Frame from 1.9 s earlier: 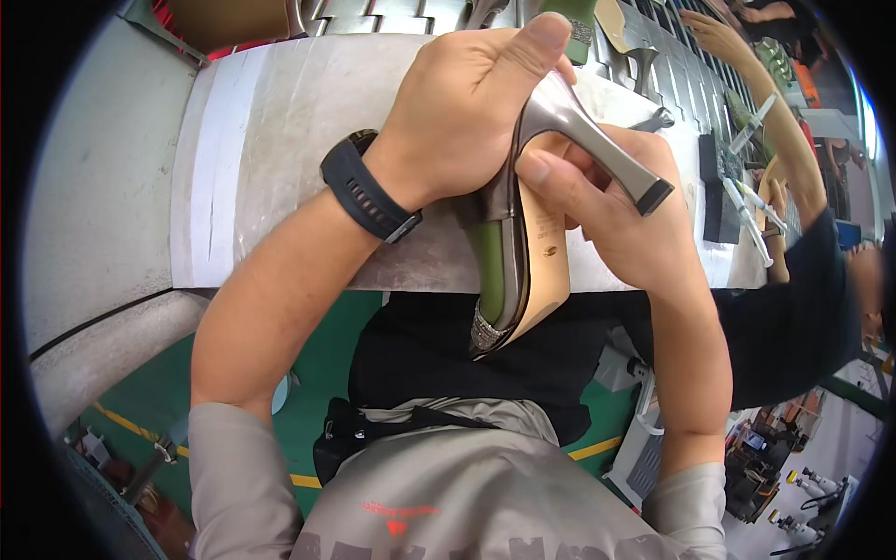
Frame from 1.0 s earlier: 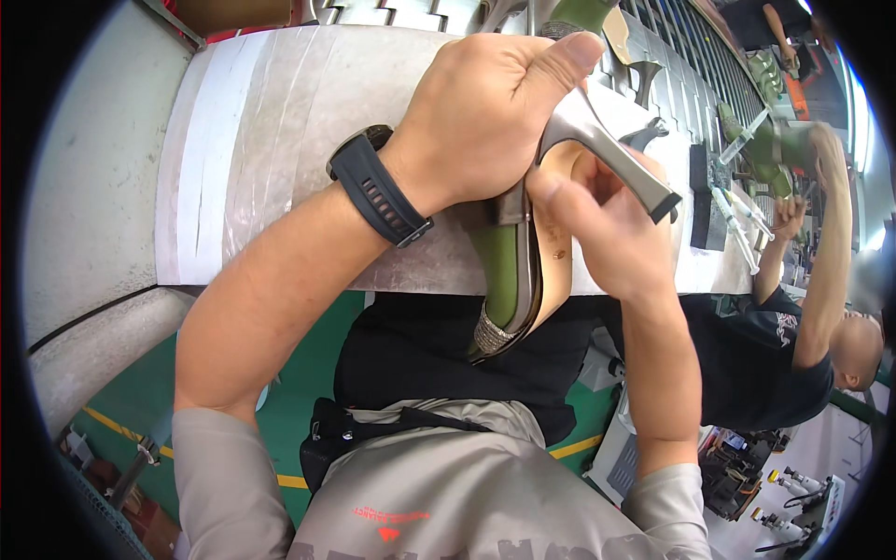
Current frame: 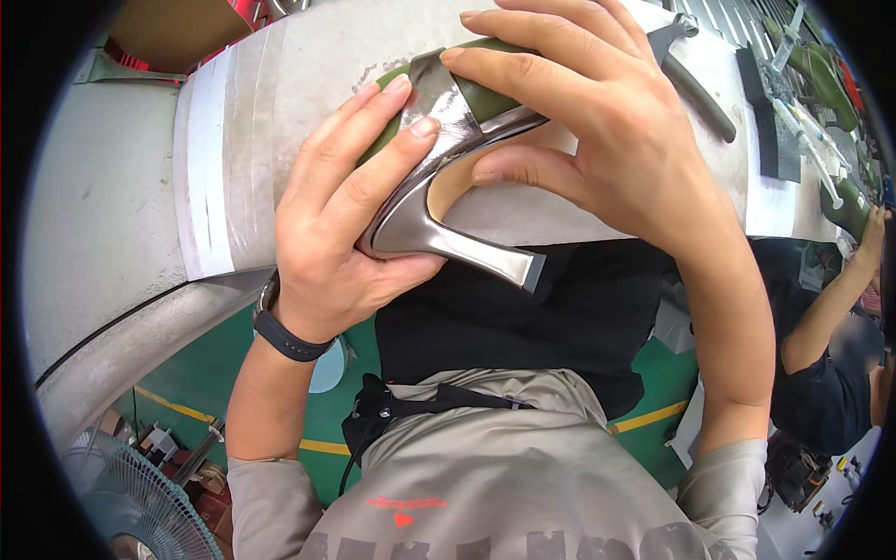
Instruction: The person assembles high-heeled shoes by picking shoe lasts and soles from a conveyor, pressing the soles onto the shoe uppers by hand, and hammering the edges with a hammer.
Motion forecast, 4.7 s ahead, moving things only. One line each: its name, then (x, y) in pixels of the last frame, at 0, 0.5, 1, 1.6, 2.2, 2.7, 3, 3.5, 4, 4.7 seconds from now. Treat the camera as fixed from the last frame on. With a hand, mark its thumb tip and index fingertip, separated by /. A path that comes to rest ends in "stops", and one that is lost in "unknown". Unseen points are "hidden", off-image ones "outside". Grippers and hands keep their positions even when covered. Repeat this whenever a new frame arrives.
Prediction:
green-lasted shoe with silver high heel: (462, 126) (448, 137) (454, 131) (439, 134) (449, 131) (450, 133) (447, 132) stops
left hand: (437, 225)/(436, 118) (426, 227)/(413, 113) (430, 157)/(472, 37) (429, 206)/(445, 46) (414, 177)/(445, 43) (415, 167)/(476, 45) (404, 165)/(471, 48) (406, 155)/(479, 57) (419, 156)/(466, 61) (408, 160)/(465, 66)
right hand: (504, 139)/(479, 59) (481, 186)/(493, 139) (490, 179)/(510, 147) (482, 160)/(505, 143) (495, 167)/(515, 157) (492, 170)/(511, 159) (493, 171)/(508, 163) (482, 163)/(499, 149) (488, 174)/(499, 156) (482, 166)/(495, 151)

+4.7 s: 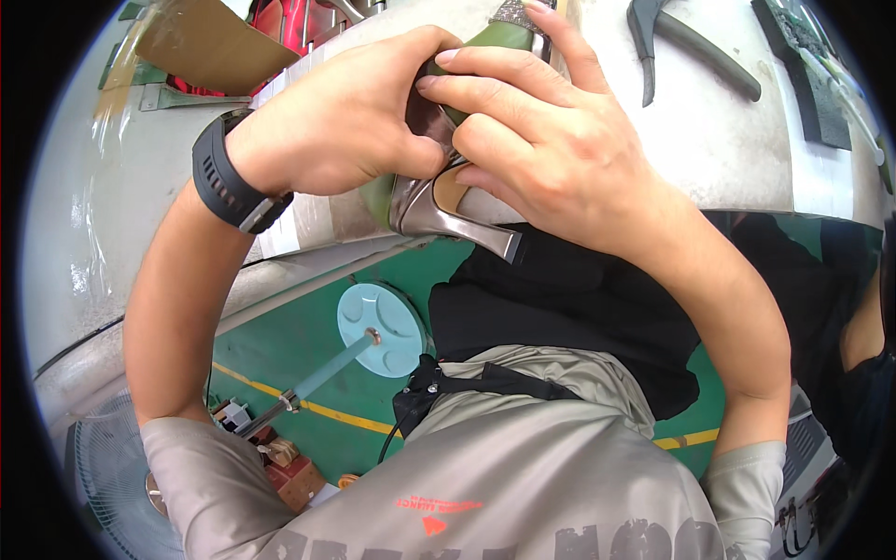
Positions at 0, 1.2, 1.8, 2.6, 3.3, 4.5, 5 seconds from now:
green-lasted shoe with silver high heel: (442, 123) (442, 128) (465, 123) (473, 119) (497, 103) (494, 105) (531, 115)
black cobbler's hammer: (672, 31) (672, 31) (672, 31) (672, 31) (672, 31) (671, 30) (679, 230)
left hand: (420, 152)/(465, 65) (436, 171)/(444, 49) (450, 169)/(449, 52) (461, 168)/(449, 58) (460, 171)/(453, 49) (470, 22)/(466, 13) (532, 47)/(533, 55)
right hand: (475, 150)/(484, 135) (479, 161)/(498, 143) (487, 126)/(518, 113) (499, 135)/(489, 76) (521, 158)/(492, 52) (706, 60)/(677, 4) (618, 211)/(644, 147)

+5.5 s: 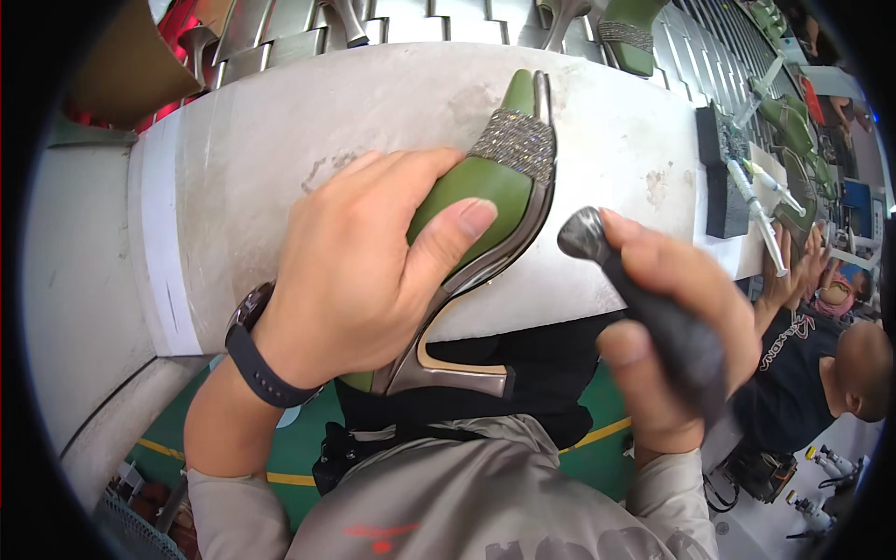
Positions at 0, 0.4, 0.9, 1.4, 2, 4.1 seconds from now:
green-lasted shoe with silver high heel: (462, 245) (473, 224) (475, 214) (479, 212) (487, 219) (423, 245)
black cobbler's hammer: (665, 319) (702, 124) (701, 215) (666, 89) (683, 255) (493, 445)
left hand: (474, 202)/(455, 162) (483, 233)/(462, 149) (490, 215)/(474, 129) (491, 245)/(466, 128) (483, 245)/(466, 128) (434, 243)/(418, 177)
right hand: (590, 345)/(631, 246) (645, 116)/(608, 95) (640, 235)/(625, 173) (601, 111)/(579, 81) (596, 259)/(587, 197) (434, 390)/(423, 364)

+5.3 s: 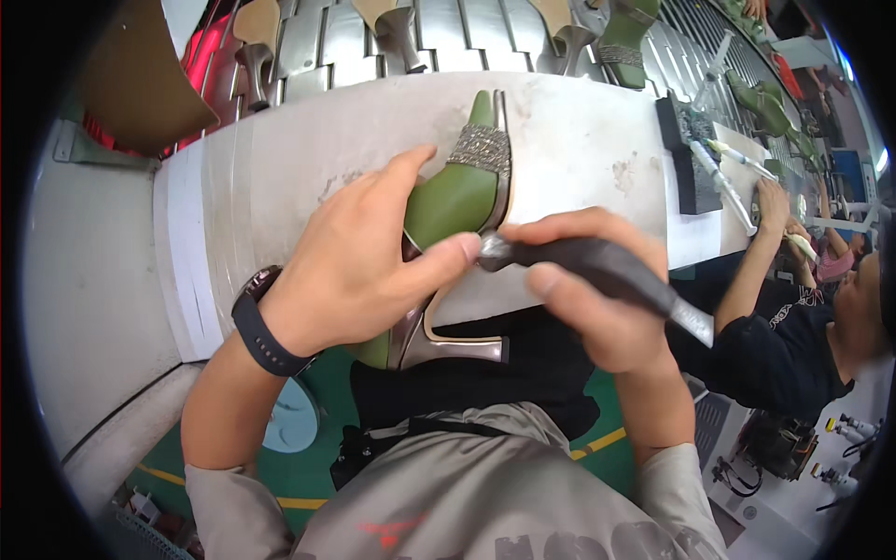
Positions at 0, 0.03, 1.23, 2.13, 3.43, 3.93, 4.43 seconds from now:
green-lasted shoe with silver high heel: (441, 231) (445, 229) (501, 187) (426, 310) (390, 255) (390, 250) (394, 246)
black cobbler's hammer: (599, 266) (615, 256) (627, 172) (632, 443) (581, 406) (616, 397) (720, 335)
left hand: (466, 236)/(434, 151) (474, 242)/(436, 147) (565, 281)/outside (505, 384)/(463, 351) (439, 328)/(415, 301) (470, 327)/(418, 291) (476, 330)/(429, 292)
right hand: (538, 271)/(533, 225) (557, 257)/(551, 212) (585, 143)/(576, 125) (567, 460)/(572, 419) (505, 404)/(500, 371) (714, 434)/(660, 390) (825, 402)/(796, 397)

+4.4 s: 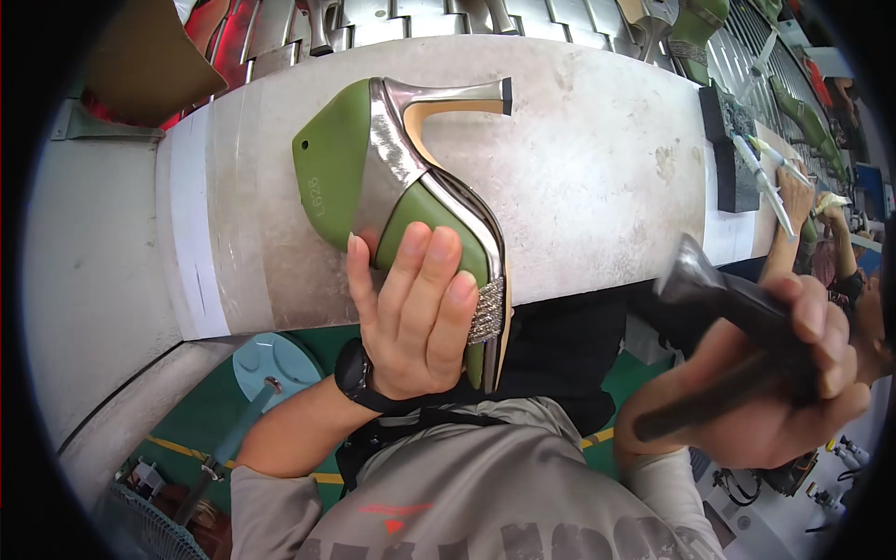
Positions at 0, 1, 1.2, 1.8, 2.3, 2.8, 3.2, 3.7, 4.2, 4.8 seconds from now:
green-lasted shoe with silver high heel: (420, 217) (414, 244) (413, 240) (418, 236) (411, 237) (410, 233) (410, 243) (425, 243) (431, 238) outside
black cobbler's hammer: (756, 329) (638, 336) (633, 310) (579, 157) (610, 151) (513, 92) (623, 149) (703, 100) (635, 129) (635, 129)
left hand: (502, 309)/(460, 266) (429, 329)/(373, 146) (441, 341)/(367, 128) (452, 352)/(392, 131) (443, 339)/(384, 127) (449, 337)/(395, 132) (440, 341)/(386, 134) (453, 343)/(398, 127) (455, 296)/(504, 225) (551, 121)/(531, 92)
right hand: (849, 407)/(826, 399) (623, 342)/(607, 301) (579, 345)/(578, 283) (510, 179)/(492, 194) (654, 76)/(600, 96) (506, 13)/(487, 62) (682, 74)/(616, 86) (727, 66)/(633, 18) (646, 193)/(628, 108) outside

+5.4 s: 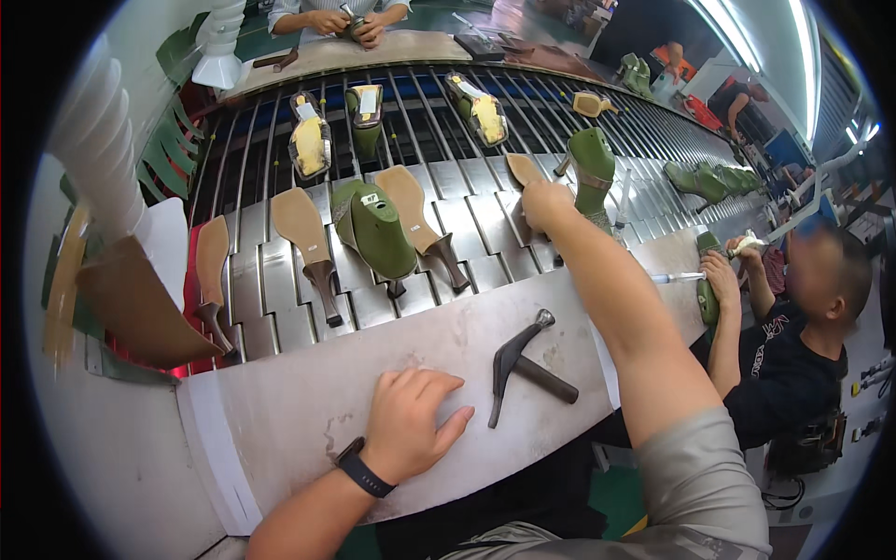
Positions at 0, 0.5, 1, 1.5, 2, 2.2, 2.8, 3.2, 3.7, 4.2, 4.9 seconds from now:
tan sole with silver high heel: (529, 179) (467, 116) (462, 101) (569, 345) (530, 385) (543, 380) (553, 401) (467, 511) (438, 420) (410, 384) (392, 392)
green last with rhinestone-strap upper: (480, 111) (480, 111) (537, 131) (501, 300) (444, 372) (454, 383) (469, 363) (375, 511) (268, 500) (263, 514) (249, 486)
left hand: (464, 409)/(456, 384) (459, 427)/(452, 397) (449, 432)/(446, 408) (446, 474)/(441, 464) (466, 464)/(470, 450) (470, 459)/(475, 443) (474, 476)/(476, 458) (418, 528)/(406, 523) (269, 530)/(220, 445) (219, 539)/(209, 430) (132, 459)/(165, 385)
right hand: (534, 206)/(535, 201) (484, 124)/(501, 95) (474, 115)/(498, 83) (550, 325)/(495, 314) (530, 391)/(466, 378) (549, 399)/(474, 392) (554, 397)/(482, 382) (457, 505)/(414, 525) (419, 393)/(398, 398) (409, 363)/(425, 322) (422, 396)/(430, 429)

